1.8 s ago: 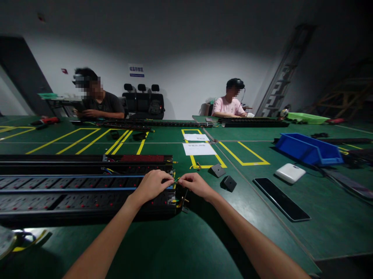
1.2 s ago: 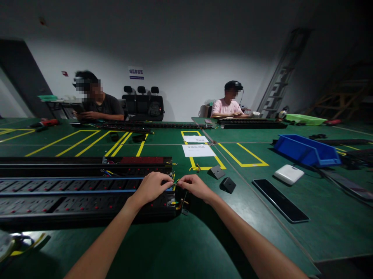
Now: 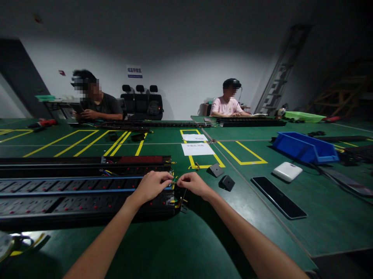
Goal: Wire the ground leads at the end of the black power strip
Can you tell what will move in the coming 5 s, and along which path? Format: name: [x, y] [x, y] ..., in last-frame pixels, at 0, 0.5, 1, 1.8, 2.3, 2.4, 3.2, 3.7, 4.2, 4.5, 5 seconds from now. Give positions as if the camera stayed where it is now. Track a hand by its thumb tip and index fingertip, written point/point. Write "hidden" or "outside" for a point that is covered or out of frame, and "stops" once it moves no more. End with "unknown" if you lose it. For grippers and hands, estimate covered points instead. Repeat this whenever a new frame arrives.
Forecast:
right hand: [178, 184]/[178, 187] [179, 183]/[178, 186] [180, 184]/[179, 186] [178, 177]/[178, 184] stops

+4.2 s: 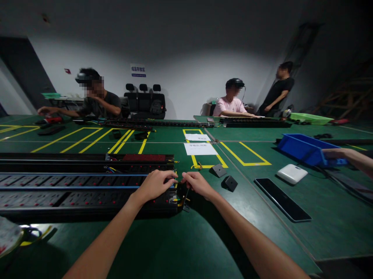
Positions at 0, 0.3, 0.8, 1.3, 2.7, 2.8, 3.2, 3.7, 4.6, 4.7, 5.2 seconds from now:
small black terminal connector block: [182, 186] [182, 186] [182, 186] [182, 186] [180, 185] [180, 184] [181, 183] [195, 176] [215, 166] [216, 165] [203, 164]
left hand: [175, 180]/[179, 178] [174, 180]/[178, 179] [174, 181]/[178, 178] [174, 180]/[178, 179] [176, 181]/[175, 185] [176, 182]/[175, 184] stops
right hand: [181, 173]/[182, 184] [180, 174]/[182, 184] [180, 175]/[183, 183] [180, 175]/[182, 183] [181, 172]/[180, 182] [181, 172]/[180, 182] [181, 171]/[180, 180] [201, 165]/[203, 163] [214, 170]/[219, 161] [214, 168]/[219, 160] [204, 157]/[206, 164]

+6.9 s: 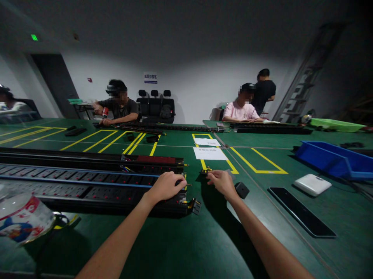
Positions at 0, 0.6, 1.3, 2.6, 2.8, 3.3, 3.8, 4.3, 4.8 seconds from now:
small black terminal connector block: [204, 175] [205, 174] [199, 178] [191, 187] [191, 187] [190, 187] [189, 187] stops
right hand: [208, 174]/[206, 176] [209, 172]/[209, 175] [201, 174]/[202, 182] [195, 174]/[192, 184] [196, 173]/[191, 184] [196, 173]/[191, 183] [194, 173]/[189, 183] stops

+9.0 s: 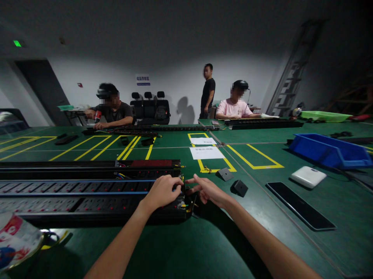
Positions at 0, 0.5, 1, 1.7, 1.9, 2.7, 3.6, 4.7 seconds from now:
right hand: [192, 175]/[185, 182] [193, 175]/[185, 182] [193, 175]/[185, 181] [194, 173]/[185, 180] [194, 174]/[185, 180] [194, 174]/[185, 180] [203, 179]/[205, 170] [207, 178]/[206, 170]

